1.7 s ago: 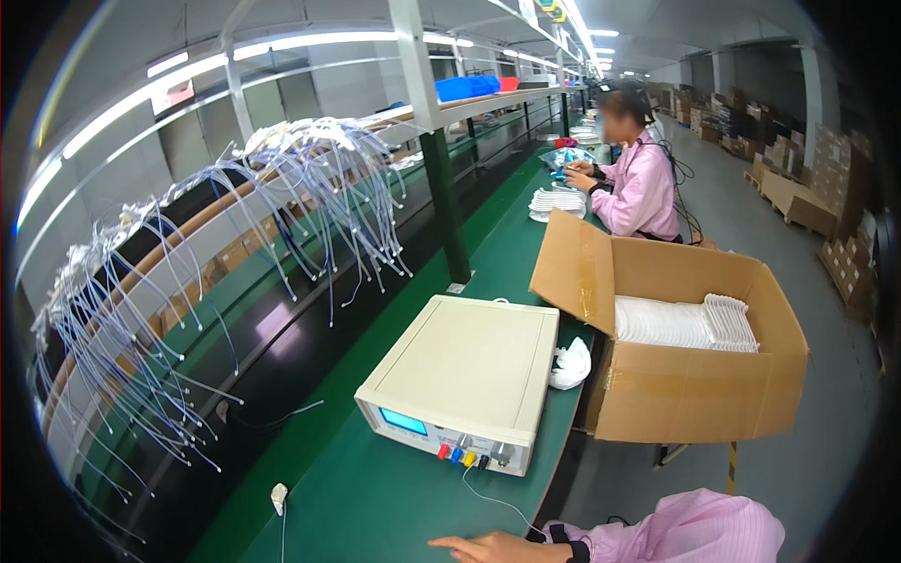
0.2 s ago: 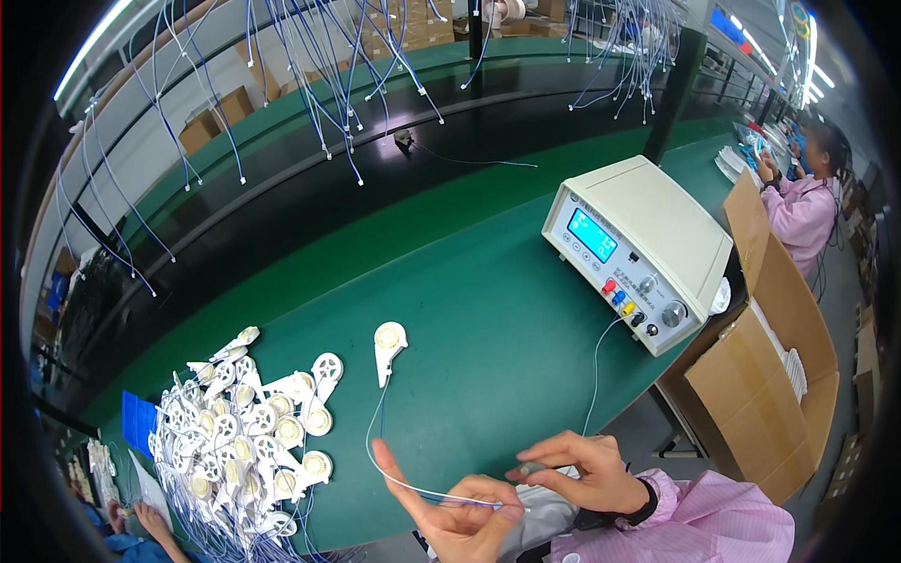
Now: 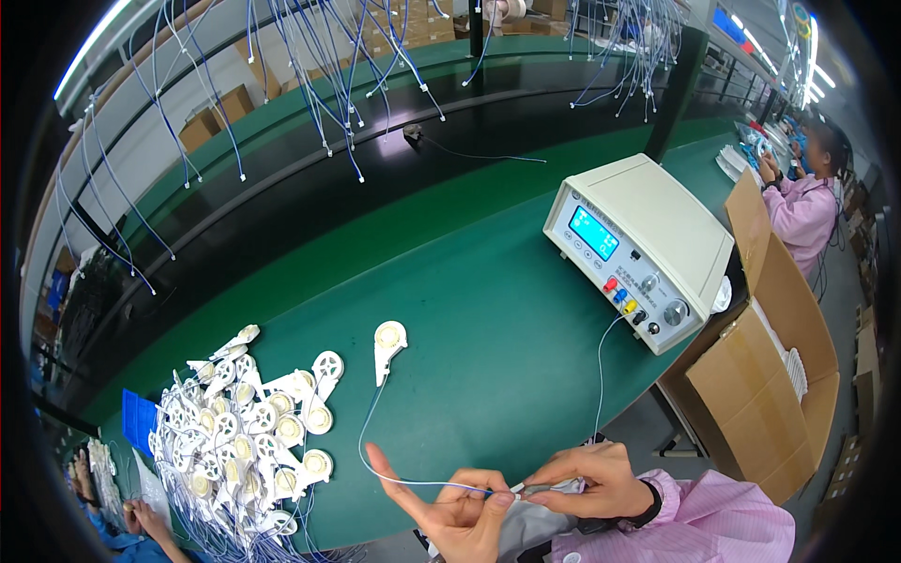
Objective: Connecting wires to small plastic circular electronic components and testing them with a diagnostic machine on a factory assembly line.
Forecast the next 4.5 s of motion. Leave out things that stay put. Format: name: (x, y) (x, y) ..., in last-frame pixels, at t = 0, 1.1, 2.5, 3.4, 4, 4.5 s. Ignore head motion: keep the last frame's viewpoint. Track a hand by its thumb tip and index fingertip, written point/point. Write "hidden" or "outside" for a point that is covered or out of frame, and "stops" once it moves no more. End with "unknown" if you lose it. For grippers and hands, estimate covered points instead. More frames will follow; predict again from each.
white round plastic component with wire: (389, 346) (395, 354) hidden (534, 414) (537, 417) (405, 247)
thin white tester lead: (601, 383) (608, 386) (651, 369) (670, 357) (665, 357) (640, 375)
left hand: (511, 489)/(371, 454) (356, 493)/(361, 477) unknown
right hand: (534, 497)/(532, 478) (577, 506)/(574, 495) outside (597, 544)/(586, 536) (588, 532)/(582, 524) (581, 492)/(551, 479)

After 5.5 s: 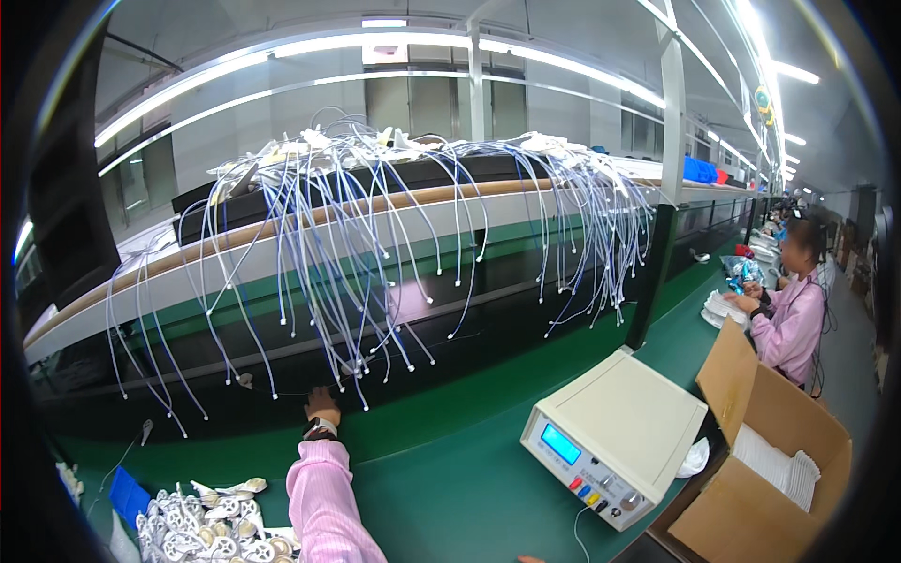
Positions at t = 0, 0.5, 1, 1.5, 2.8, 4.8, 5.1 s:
white round plastic component with wire: (516, 409) (570, 371) stops
white round plastic component with wire: (245, 380) (245, 380) (351, 408) (425, 505) (425, 514) hidden hidden
thin white tester lead: (577, 535) (577, 535) (577, 535) (559, 542) (561, 557) (595, 532) (587, 535)
left hand: (332, 403)/(323, 385) (354, 391)/(348, 385) (386, 442)/(387, 441) outside outside unknown
right hand: outside/(527, 559) outside/(524, 556) outside/(532, 552) outside outside outside outside

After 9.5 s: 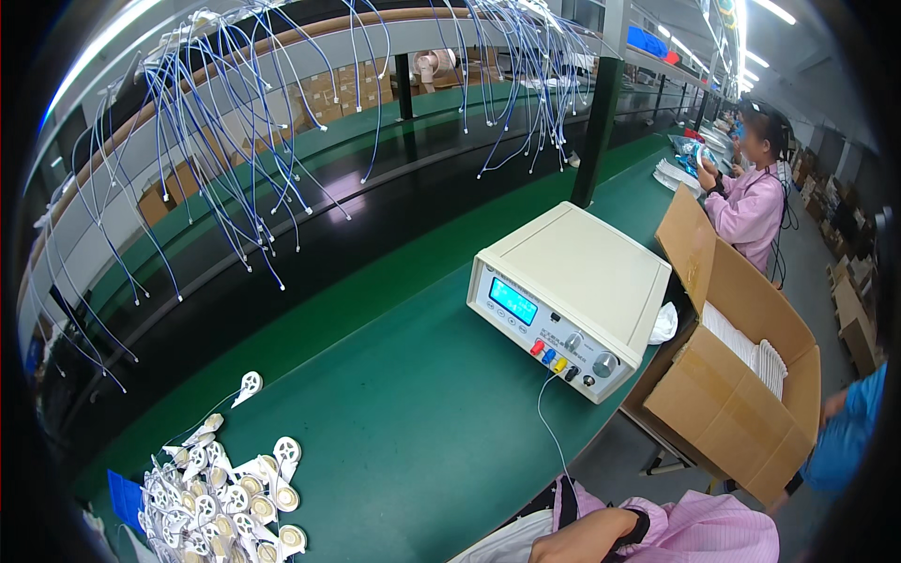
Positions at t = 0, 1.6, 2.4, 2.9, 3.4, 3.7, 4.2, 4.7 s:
white round plastic component with wire: hidden hidden (222, 378) (380, 208) stops
white round plastic component with wire: (249, 386) (249, 386) (249, 386) (249, 386) (249, 386) (408, 293) (414, 288) (351, 389)
left hand: outside outside (230, 403)/(259, 402) (278, 379)/(272, 369) (280, 369)/(272, 370) (372, 321)/(359, 314) (361, 294)/(352, 304) (258, 359)/(267, 377)

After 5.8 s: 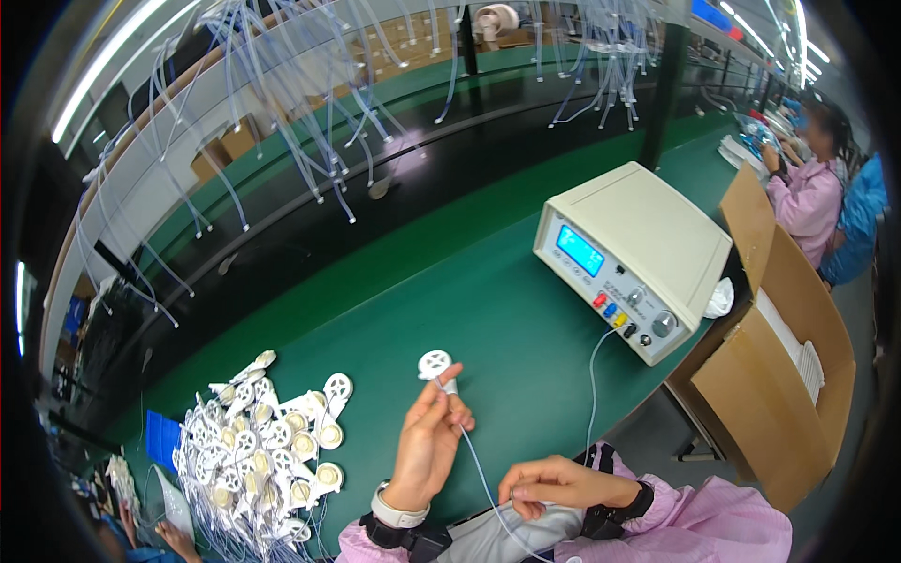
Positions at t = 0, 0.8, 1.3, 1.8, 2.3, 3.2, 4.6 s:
white round plastic component with wire: (436, 369) (458, 367) (473, 379) (495, 398) (533, 428) outside (453, 355)
thin white tester lead: (594, 394) (608, 383) (608, 383) (608, 383) (608, 383) (614, 412) (589, 394)
left hand: (445, 389)/(460, 369) (495, 539)/(495, 529) (528, 500)/(531, 508) (472, 515)/(481, 527) (498, 550)/(496, 554) (526, 517)/(527, 523) (451, 475)/(462, 484)
right hand: (517, 498)/(503, 511) (474, 478)/(465, 472) (440, 394)/(447, 394) (421, 373)/(428, 349) (457, 351)/(465, 351) (552, 531)/(556, 522) (475, 495)/(469, 482)

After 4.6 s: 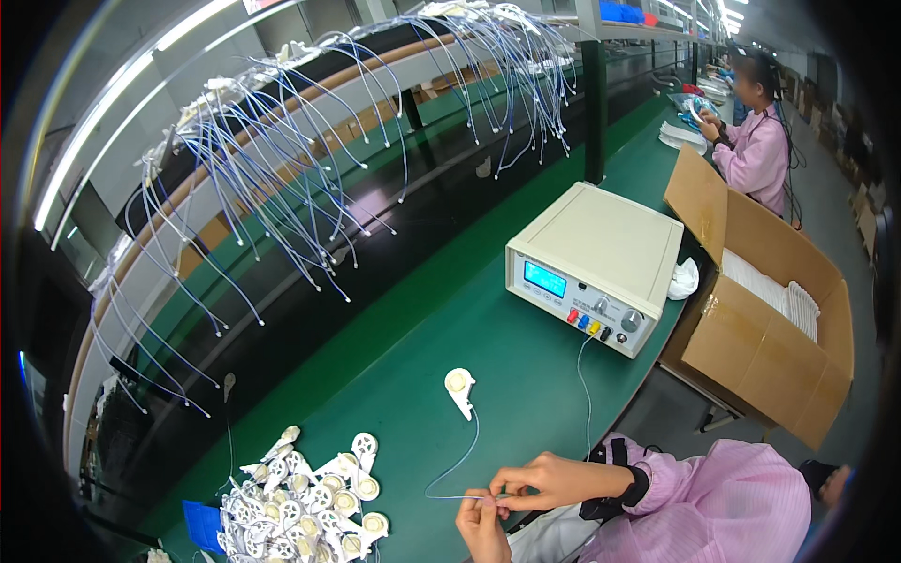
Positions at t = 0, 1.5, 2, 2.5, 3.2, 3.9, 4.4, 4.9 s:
thin white tester lead: (586, 394) (598, 393) (604, 385) (602, 385) (602, 381) (594, 377) hidden hidden
left hand: (484, 492)/(496, 498) outside unknown
right hand: (509, 503)/(501, 493) (572, 495)/(564, 483) (568, 502)/(564, 496) (564, 498)/(562, 491) (565, 494)/(562, 486) (581, 433)/(568, 430) (578, 408)/(566, 398) (578, 354)/(572, 343)

